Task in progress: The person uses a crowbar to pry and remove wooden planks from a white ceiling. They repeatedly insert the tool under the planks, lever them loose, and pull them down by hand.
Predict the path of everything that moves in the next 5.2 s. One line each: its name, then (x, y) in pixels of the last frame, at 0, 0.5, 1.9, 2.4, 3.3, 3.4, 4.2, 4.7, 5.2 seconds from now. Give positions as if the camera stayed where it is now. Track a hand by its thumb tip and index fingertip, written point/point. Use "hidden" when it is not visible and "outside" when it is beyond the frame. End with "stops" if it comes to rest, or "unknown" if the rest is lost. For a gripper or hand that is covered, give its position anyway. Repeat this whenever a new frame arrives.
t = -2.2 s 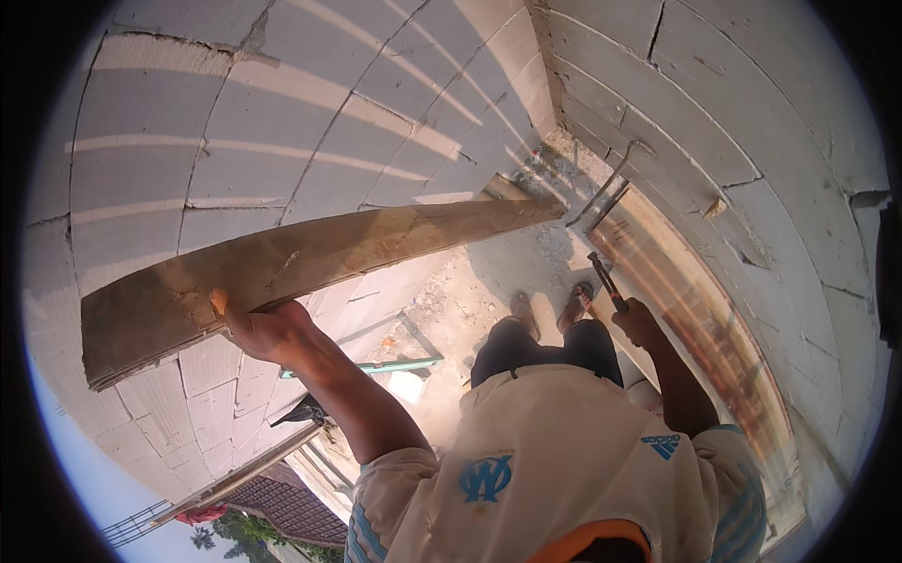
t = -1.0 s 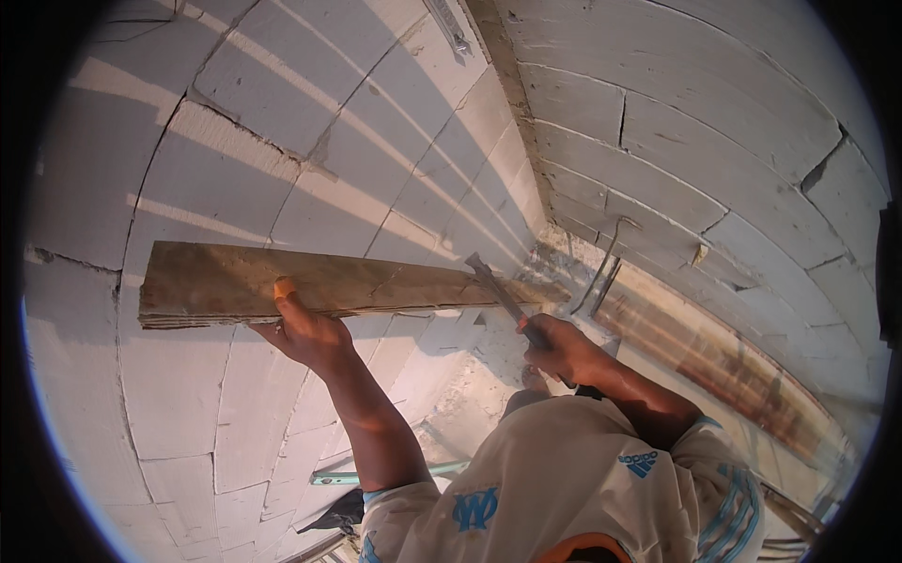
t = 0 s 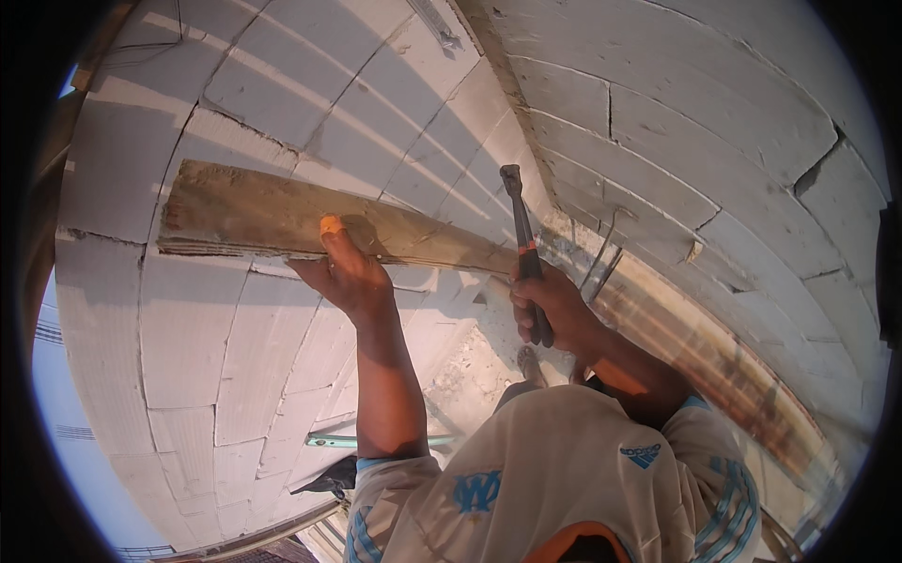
long plywood plank: (366, 228) (363, 227) (341, 208) (304, 220) (357, 251) (361, 249) (366, 226) (355, 200) (365, 201)
pincers with black and orange handles: (526, 246) (471, 277) (536, 282) (539, 291) (598, 237) (596, 243) (609, 242) (517, 273) (565, 248)
left hand: (343, 223)/(310, 213) (327, 222)/(285, 205) (313, 156)/(224, 164) (159, 172)/(184, 131) (135, 259)/(162, 210) (133, 258)/(161, 207) (149, 210)/(177, 164) (155, 165)/(204, 111) (181, 138)/(219, 91)
right hand: (515, 285)/(512, 280) (488, 307)/(488, 295) (546, 330)/(521, 300) (552, 335)/(529, 308) (549, 268)/(554, 261) (533, 279)/(538, 271) (565, 271)/(567, 265) (532, 308)/(532, 294) (572, 295)/(569, 279)

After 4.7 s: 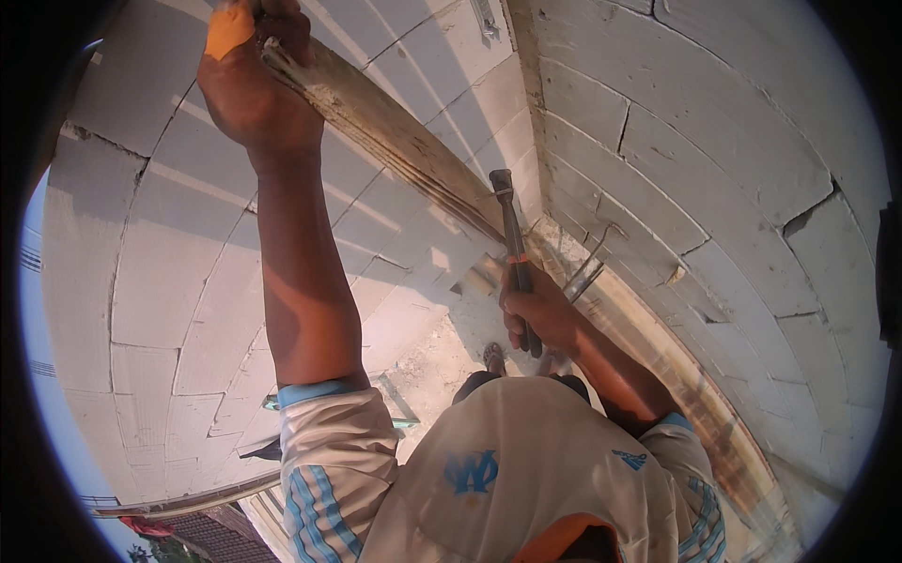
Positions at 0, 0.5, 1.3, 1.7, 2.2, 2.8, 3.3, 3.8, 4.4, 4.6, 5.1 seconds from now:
long plywood plank: (397, 141) (406, 144) (407, 157) (431, 134) (456, 119) (443, 130) (442, 123) (485, 104) (512, 48) stops
pincers with black and orange handles: (516, 256) (567, 240) (537, 240) (529, 256) (551, 255) (505, 260) (509, 240) (545, 224) (557, 193) (581, 206) (620, 202)
left hand: (207, 53)/(272, 17) (242, 35)/(291, 6) (226, 27)/outside (265, 2)/outside outside (414, 93)/(371, 68) (450, 116)/(426, 91) (488, 83)/(471, 58) (508, 56)/(516, 48) (503, 54)/(510, 47) (516, 57)/(523, 51)
right hand: (524, 292)/(526, 279) (567, 284)/(566, 270) (543, 283)/(544, 272) (537, 296)/(541, 286) (541, 304)/(544, 289) (513, 310)/(524, 291) (505, 282)/(521, 266) (547, 272)/(551, 252) (556, 215)/(569, 209) (558, 220)/(568, 215) (573, 192)/(576, 196)

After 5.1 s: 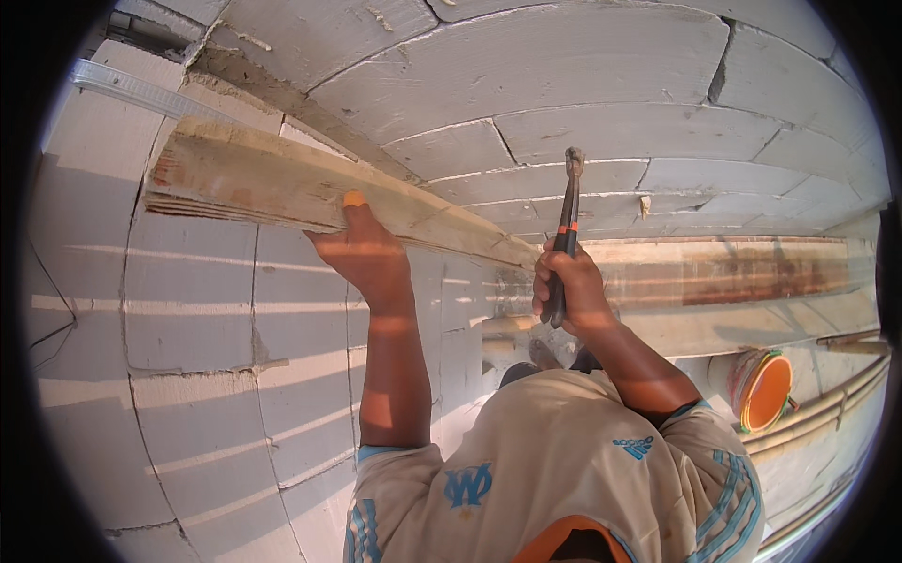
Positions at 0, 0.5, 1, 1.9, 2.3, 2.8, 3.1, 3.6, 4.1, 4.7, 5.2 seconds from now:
long plywood plank: (352, 200) (378, 194) (377, 201) (436, 150) (440, 142) (447, 155) (476, 123) (425, 114) (418, 114) (404, 89) (402, 93)
pincers with black and orange handles: (565, 234) (476, 285) (584, 222) (571, 293) (574, 295) (609, 236) (640, 243) (628, 257) (605, 273) (570, 239) (599, 269)
left hand: (358, 202)/(359, 187) (369, 200)/(371, 187) (371, 201)/(368, 187) outside outside outside outside outside outside outside unknown
right hand: (519, 267)/(523, 264) (495, 316)/(493, 304) (538, 267)/(538, 260) (581, 329)/(568, 310) (592, 345)/(556, 310) (643, 287)/(624, 221) (672, 296)/(644, 255) (642, 312)/(627, 271) (598, 323)/(586, 290) (560, 281)/(555, 239) (587, 307)/(579, 281)

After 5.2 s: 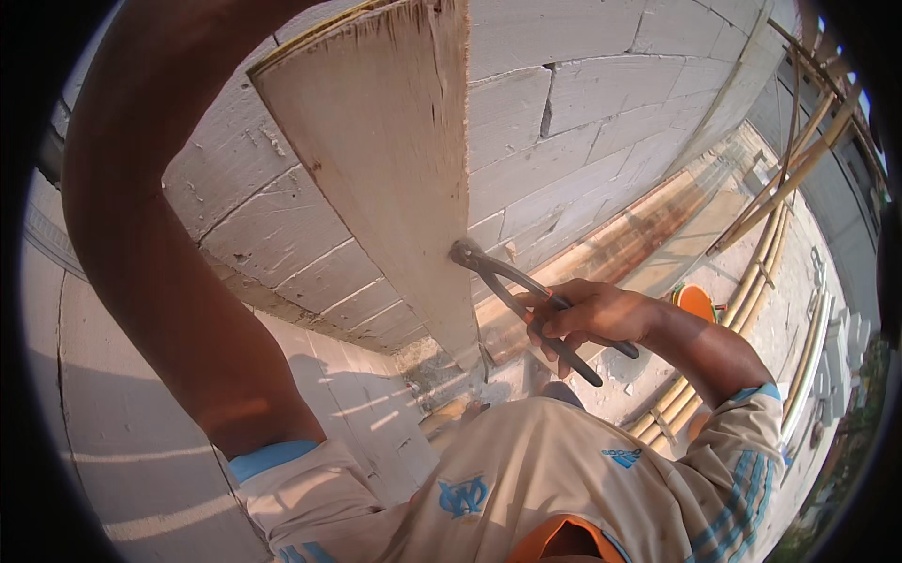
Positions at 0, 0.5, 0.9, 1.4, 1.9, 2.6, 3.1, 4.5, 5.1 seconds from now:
long plywood plank: (406, 197) (407, 212) (505, 192) (554, 188) (669, 223) (643, 210) (539, 190) (540, 184) (565, 190)
pincers with black and orange handles: (536, 303) (533, 305) (597, 262) (631, 270) (723, 325) (698, 303) (588, 315) (611, 280) (628, 291)
left hand: outside (410, 232)/(385, 218) (512, 201)/(484, 190) (562, 211)/(542, 201) (637, 281)/(633, 264) (607, 273)/(602, 252) (541, 248)/(529, 231) (532, 239)/(518, 231) (555, 241)/(541, 232)
right hand: (545, 333)/(522, 322) (546, 341)/(529, 324) (600, 287)/(606, 246) (651, 307)/(642, 298) (740, 346)/(731, 347) (712, 326)/(707, 332) (582, 337)/(567, 332) (627, 303)/(612, 270) (639, 324)/(628, 291)

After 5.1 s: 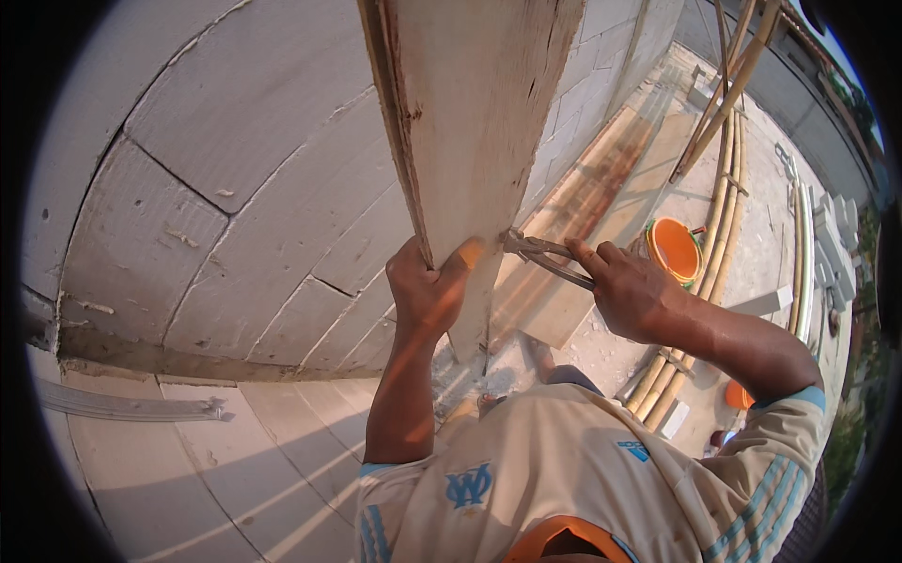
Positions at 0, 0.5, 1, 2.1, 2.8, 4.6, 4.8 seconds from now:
long plywood plank: (468, 183) (443, 192) (432, 205) (431, 218) (414, 226) (572, 202) (526, 179)
pincers with black and orange handles: (575, 263) (565, 281) (568, 317) (559, 316) (496, 306) (636, 262) (609, 249)
left hand: (472, 241)/(458, 234) (454, 241)/(439, 236) (448, 250)/(431, 239) (448, 263)/(434, 253) (432, 271)/(418, 264) (526, 260)/(518, 247) (492, 252)/(484, 238)
right hand: (596, 295)/(577, 262) (588, 306)/(558, 276) (574, 336)/(538, 319) (570, 336)/(544, 327) (496, 330)/(482, 288) (671, 276)/(630, 240) (647, 275)/(601, 235)

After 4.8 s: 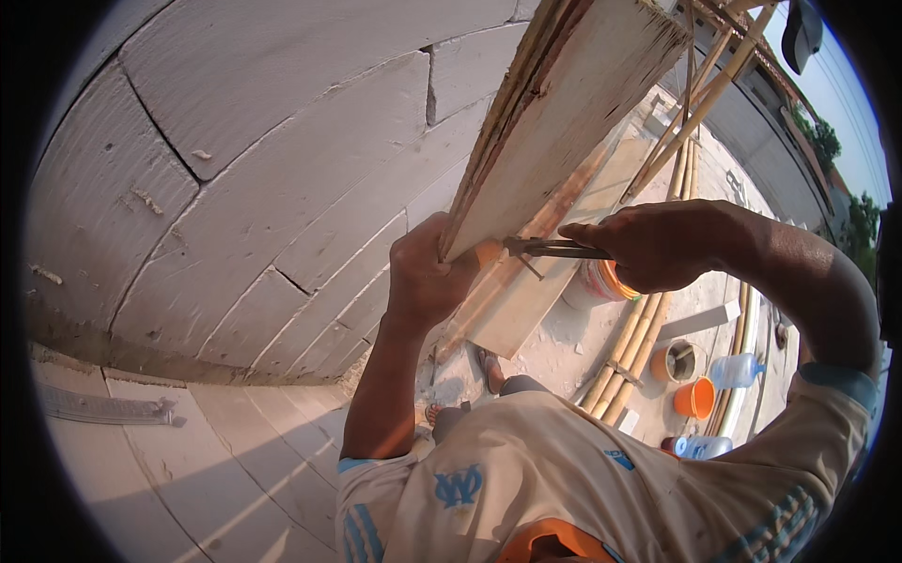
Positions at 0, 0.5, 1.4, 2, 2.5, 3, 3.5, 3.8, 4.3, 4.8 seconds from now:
long plywood plank: (521, 176) (507, 174) (418, 185) (372, 198) (377, 192) (245, 268) (246, 381) (296, 455) (346, 484) (320, 504)
pincers with black and orange handles: (592, 249) (584, 264) (457, 282) (493, 292) (490, 282) (538, 336) (523, 296) (547, 314) (561, 325) (452, 347)
small rusty nail: hidden hidden hidden hidden (426, 240) (478, 292) (485, 276) hidden hidden hidden
left hand: (482, 246)/(474, 231) (470, 245)/(457, 230) (394, 252)/(381, 238) (376, 242)/(363, 233) (391, 230)/(373, 222) (244, 282)/(225, 277) (200, 409)/(175, 390) (228, 513)/(198, 482) (266, 519)/(273, 488) (275, 502)/(272, 453)
right hand: (630, 273)/(583, 237) (593, 274)/(597, 286) (451, 294)/(445, 282) (481, 303)/(477, 298) (494, 291)/(488, 282) (527, 344)/(513, 347) (514, 297)/(514, 294) (538, 316)/(542, 320) (561, 334)/(557, 332) (471, 347)/(455, 350)

